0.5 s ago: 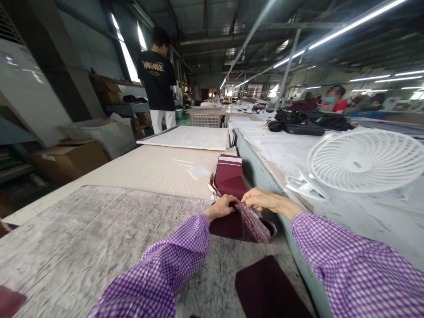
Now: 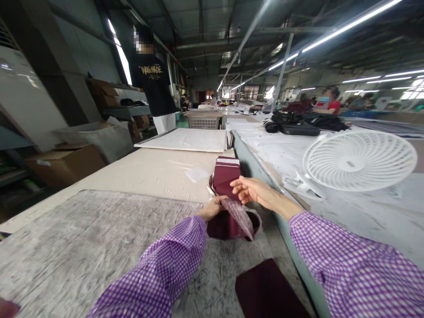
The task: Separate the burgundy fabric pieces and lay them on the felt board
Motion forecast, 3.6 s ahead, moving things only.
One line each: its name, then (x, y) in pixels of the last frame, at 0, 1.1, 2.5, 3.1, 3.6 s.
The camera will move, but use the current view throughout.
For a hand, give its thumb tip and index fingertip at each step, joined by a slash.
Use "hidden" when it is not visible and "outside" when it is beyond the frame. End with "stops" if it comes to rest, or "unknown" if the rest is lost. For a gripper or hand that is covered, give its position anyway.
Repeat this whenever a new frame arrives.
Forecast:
stack of burgundy fabric pieces: (233, 221) (240, 219) (189, 175) outside hidden
left hand: (232, 208)/(231, 206) (234, 212)/(236, 205) (196, 174)/(195, 172) (215, 279)/(218, 242) unknown
right hand: (237, 187)/(229, 192) (248, 211)/(246, 204) (242, 221)/(237, 219) (269, 307)/(241, 249) unknown

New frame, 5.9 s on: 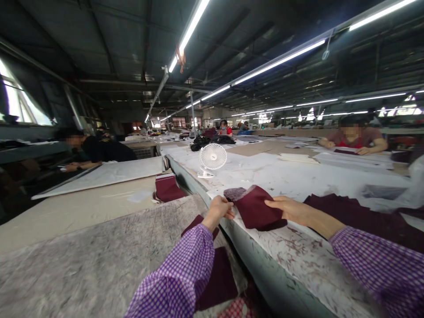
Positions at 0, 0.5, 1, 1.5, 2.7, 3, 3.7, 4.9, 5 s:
burgundy fabric piece: (260, 210) (272, 232) (303, 268) (302, 275) (307, 273) (308, 273) (307, 274) stops
left hand: (235, 196)/(229, 199) (249, 195)/(255, 205) (288, 238)/(294, 239) (294, 240)/(297, 235) (288, 235)/(295, 242) (288, 235)/(296, 241) (276, 236)/(282, 243) (257, 232)/(262, 239) (254, 228)/(259, 232)
right hand: (262, 202)/(262, 208) (281, 226)/(282, 237) (323, 261)/(325, 259) (311, 234)/(306, 239) (314, 242)/(305, 244) (317, 238)/(298, 234) (310, 244)/(282, 240) (300, 238)/(264, 240) (296, 239)/(263, 238)

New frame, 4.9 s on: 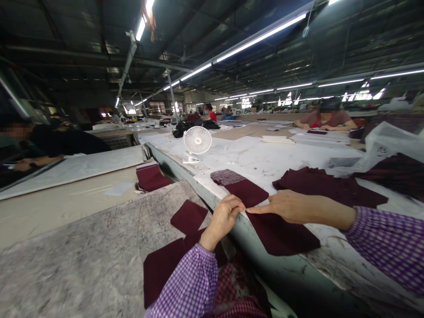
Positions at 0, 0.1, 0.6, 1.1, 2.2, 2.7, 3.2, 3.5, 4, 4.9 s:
burgundy fabric piece: (282, 233) (283, 232) (295, 226) (319, 199) hidden hidden hidden hidden hidden hidden
burgundy fabric piece: hidden hidden hidden hidden (204, 184) (280, 238) (281, 232) stops
left hand: (243, 206)/(247, 211) (240, 203)/(245, 205) (241, 198)/(247, 198) (242, 193)/(242, 193) (203, 178)/(204, 180) (283, 231)/(279, 232) (271, 204)/(276, 207) (271, 203)/(276, 207) (269, 203)/(278, 208) (258, 205)/(261, 210)
right hand: (280, 205)/(250, 212) (277, 207)/(248, 211) (285, 200)/(269, 189) (298, 177)/(289, 176) (246, 193)/(242, 190) (275, 214)/(261, 200) (288, 199)/(282, 202) (283, 200)/(281, 204) (288, 204)/(280, 206) (287, 208)/(265, 209)

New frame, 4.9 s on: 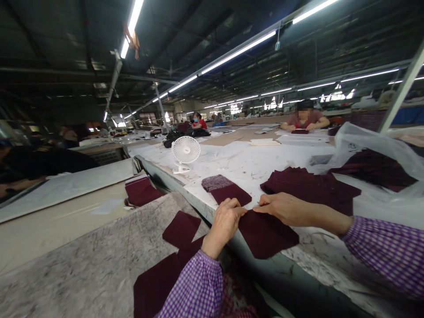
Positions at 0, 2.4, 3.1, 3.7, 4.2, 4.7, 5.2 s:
burgundy fabric piece: hidden (207, 185) (232, 205) (258, 227) (263, 228) stops
left hand: (245, 209)/(249, 215) (201, 185)/(202, 189) (236, 213)/(239, 218) (254, 204)/(256, 200) (254, 205)/(258, 205) stops
right hand: (273, 209)/(253, 213) (235, 197)/(233, 194) (242, 183)/(240, 193) (267, 209)/(252, 199) (269, 199)/(265, 203) (266, 201)/(265, 205) (270, 199)/(260, 202)

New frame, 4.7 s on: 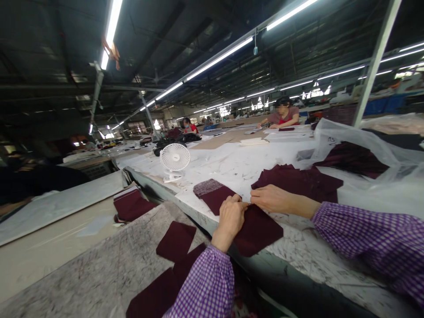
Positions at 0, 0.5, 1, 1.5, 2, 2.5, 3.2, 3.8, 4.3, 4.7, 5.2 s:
burgundy fabric piece: (256, 230) (257, 230) (254, 230) (254, 231) (253, 231) (252, 230) (283, 195) hidden hidden hidden hidden
burgundy fabric piece: hidden hidden hidden hidden hidden hidden hidden (221, 196) (203, 192) (161, 211) (237, 215)
left hand: (246, 206)/(250, 207) (246, 206)/(250, 209) (231, 210)/(235, 213) (227, 212)/(230, 214) (221, 215)/(226, 218) (222, 209)/(225, 204) (220, 202)/(225, 203) (215, 201)/(219, 201) (194, 197)/(195, 197) (156, 212)/(153, 213) (242, 232)/(247, 234)

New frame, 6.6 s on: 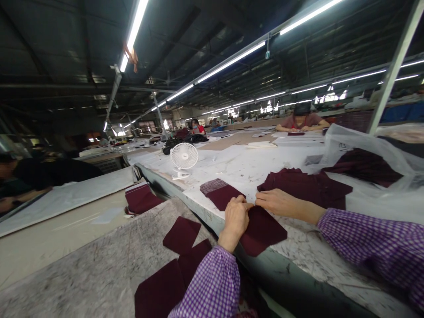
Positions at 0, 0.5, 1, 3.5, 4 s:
burgundy fabric piece: hidden hidden hidden (198, 188) (175, 216)
left hand: (248, 206)/(256, 208) (246, 208)/(253, 210) (236, 210)/(240, 214) (194, 195)/(197, 198) (167, 211)/(170, 212)

